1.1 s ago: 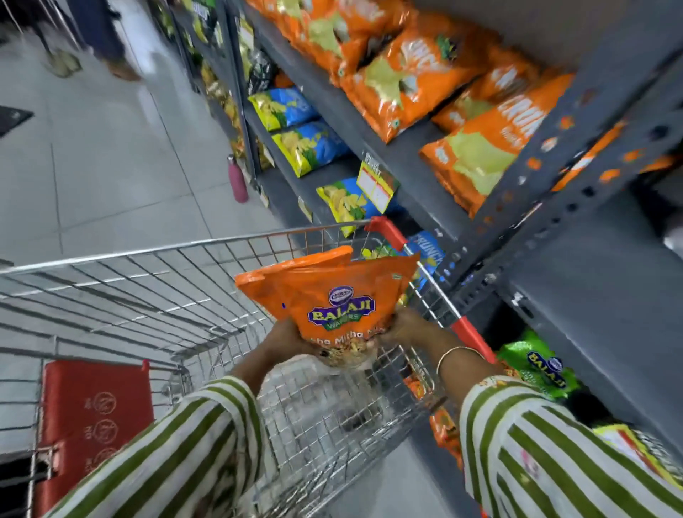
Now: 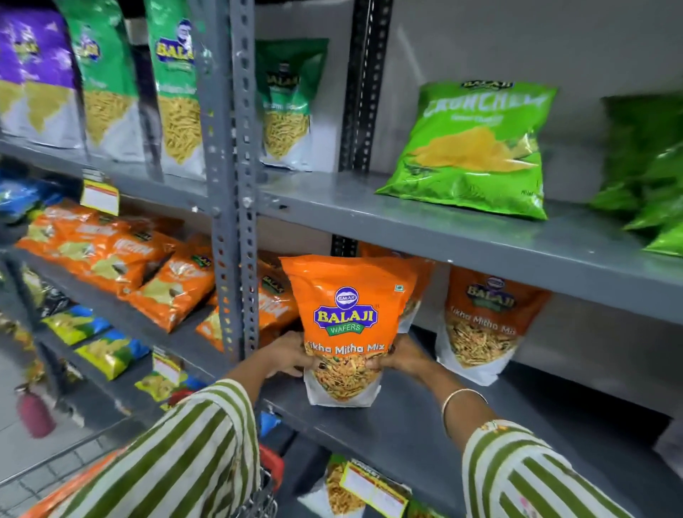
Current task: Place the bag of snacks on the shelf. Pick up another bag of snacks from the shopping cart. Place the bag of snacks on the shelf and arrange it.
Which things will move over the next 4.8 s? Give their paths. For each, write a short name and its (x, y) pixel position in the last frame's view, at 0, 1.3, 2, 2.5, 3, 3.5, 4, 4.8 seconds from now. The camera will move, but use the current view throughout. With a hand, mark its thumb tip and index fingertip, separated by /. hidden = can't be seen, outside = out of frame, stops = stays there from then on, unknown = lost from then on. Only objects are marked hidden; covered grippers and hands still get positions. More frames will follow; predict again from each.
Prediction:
orange Balaji Tikha Mitha Mix snack bag: (346, 330) (359, 338) stops
orange Balaji Tikha Mitha Mix snack bag: (73, 489) (99, 504) (125, 512) (120, 458) (278, 372) (437, 364) (448, 365) (477, 383)
left hand: (323, 364)/(321, 348) (111, 514)/outside outside outside/(101, 495) (266, 458)/(257, 416) (415, 419)/(403, 395) (437, 426)/(408, 372) (448, 317)/(442, 312)
right hand: (367, 369)/(367, 339) (196, 467)/(201, 468) outside/(160, 496) (161, 493)/(167, 458) (304, 439)/(311, 395) (450, 422)/(454, 386) (456, 424)/(466, 383) (525, 345)/(534, 332)

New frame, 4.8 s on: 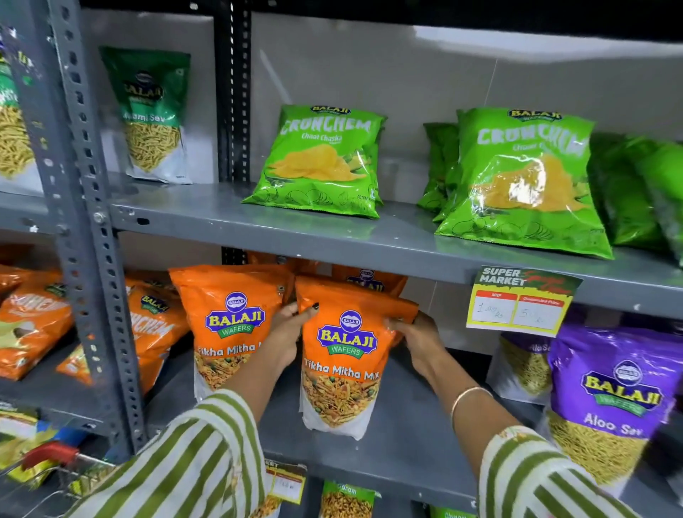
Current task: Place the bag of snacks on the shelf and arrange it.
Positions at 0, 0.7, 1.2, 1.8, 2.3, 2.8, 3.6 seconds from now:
orange Balaji Tikha Mitha Mix snack bag: (232, 332) (232, 332) (232, 332) (216, 333) (219, 335) stops
left hand: (320, 305)/(318, 302) (329, 386)/(320, 375) (226, 381)/(205, 385) (217, 369)/(206, 351) (200, 284)/(190, 286) (209, 360)/(204, 350) (328, 399)/(303, 366)
right hand: (379, 317)/(389, 307) (354, 402)/(367, 383) (273, 418)/(288, 418) (211, 386)/(254, 358) (251, 312)/(275, 306) (225, 387)/(250, 367) (356, 420)/(376, 397)

